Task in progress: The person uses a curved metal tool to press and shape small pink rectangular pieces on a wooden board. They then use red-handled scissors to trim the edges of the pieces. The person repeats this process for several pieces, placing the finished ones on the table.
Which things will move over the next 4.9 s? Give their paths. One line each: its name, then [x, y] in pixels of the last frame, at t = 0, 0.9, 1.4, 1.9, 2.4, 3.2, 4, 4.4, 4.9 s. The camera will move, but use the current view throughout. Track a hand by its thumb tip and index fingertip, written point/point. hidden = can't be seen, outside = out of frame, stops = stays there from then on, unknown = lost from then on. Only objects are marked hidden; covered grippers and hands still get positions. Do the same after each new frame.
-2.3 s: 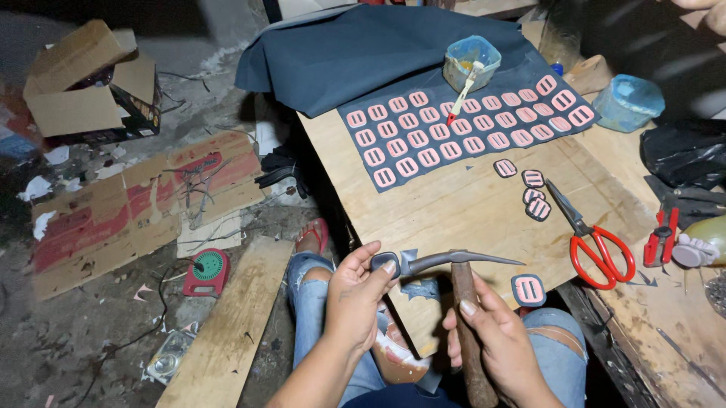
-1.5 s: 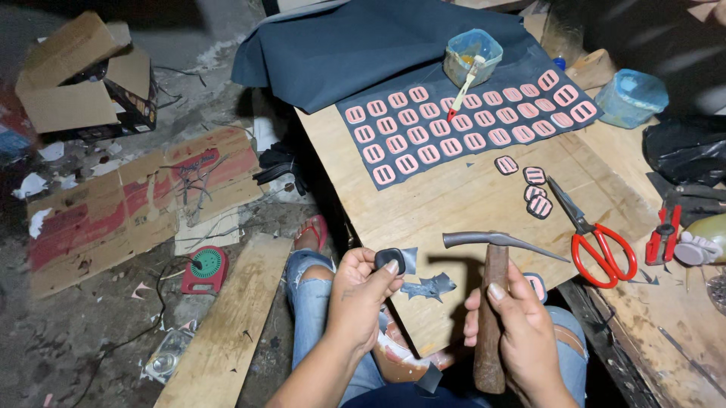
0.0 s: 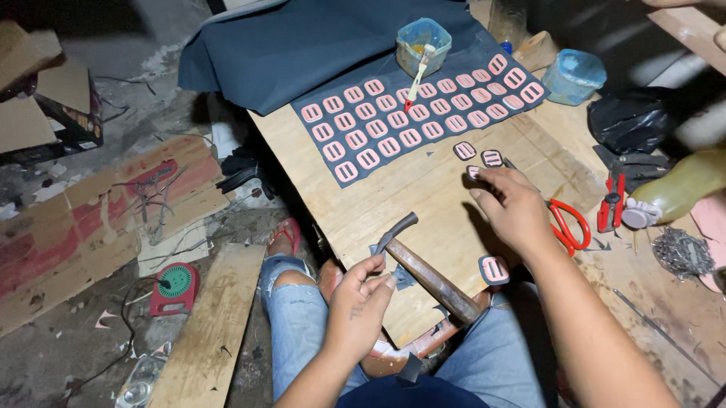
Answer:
wooden-handled metal hammer: [424, 273] [424, 273] [424, 273] [420, 255] [386, 210] [330, 202] [323, 200] stops
pink buckle piece with dark edging: [493, 270] [416, 278] [402, 288] [328, 253] [338, 248] stops
left hand: [391, 284]/[383, 259] [414, 292]/[421, 280] [384, 287]/[391, 277] [328, 255]/[324, 243] [335, 242]/[335, 239] [335, 242]/[333, 242] stops
right hand: [478, 190]/[482, 172] [426, 314]/[430, 294] [422, 302]/[417, 287] [453, 283]/[459, 244] [376, 233]/[380, 217] [351, 236]/[363, 219] [352, 234]/[353, 214] stops

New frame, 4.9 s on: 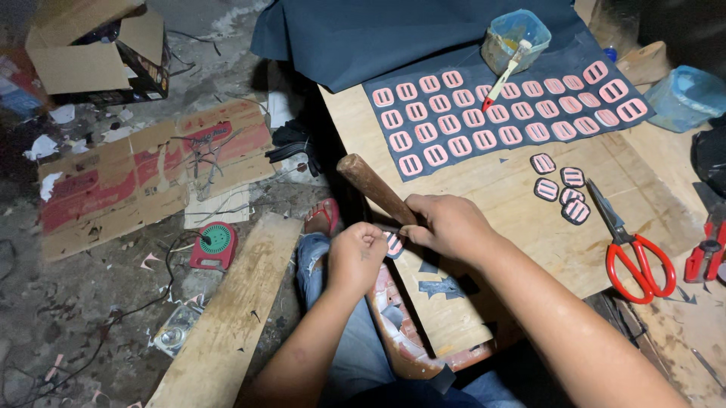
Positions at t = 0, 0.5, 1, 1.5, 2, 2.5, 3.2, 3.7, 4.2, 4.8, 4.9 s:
wooden-handled metal hammer: [383, 196] [395, 200] [394, 201] [395, 196] [390, 196] [391, 195] [393, 197] [398, 199] [394, 194] stops

